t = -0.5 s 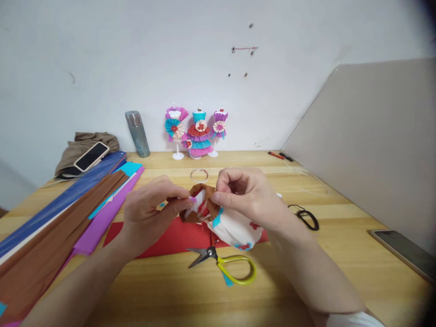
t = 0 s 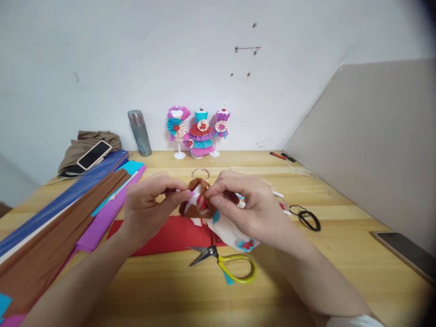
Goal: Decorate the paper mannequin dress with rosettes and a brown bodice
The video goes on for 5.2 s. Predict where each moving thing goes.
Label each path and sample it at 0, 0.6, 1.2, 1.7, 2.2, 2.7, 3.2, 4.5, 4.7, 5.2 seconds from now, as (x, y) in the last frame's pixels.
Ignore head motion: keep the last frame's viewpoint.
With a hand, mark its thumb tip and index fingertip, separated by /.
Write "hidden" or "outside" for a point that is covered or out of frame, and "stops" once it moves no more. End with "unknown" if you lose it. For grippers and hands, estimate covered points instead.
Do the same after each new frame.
paper mannequin dress with brown bodice and white skirt: (213, 214) (206, 215) (205, 215) (204, 215) (204, 213) (198, 203) (186, 188) stops
left hand: (186, 190)/(187, 197) (181, 182)/(178, 185) (179, 182)/(178, 186) (180, 184)/(180, 191) (181, 183)/(182, 192) (179, 166)/(176, 175) (185, 149)/(181, 159) (183, 150)/(177, 158) stops
right hand: (214, 195)/(207, 208) (208, 203)/(200, 213) (207, 200)/(201, 210) (207, 196)/(201, 208) (206, 193)/(199, 203) (210, 185)/(206, 182) (196, 163)/(190, 155) (196, 161)/(188, 160) (196, 162)/(189, 165) (197, 160)/(196, 157)

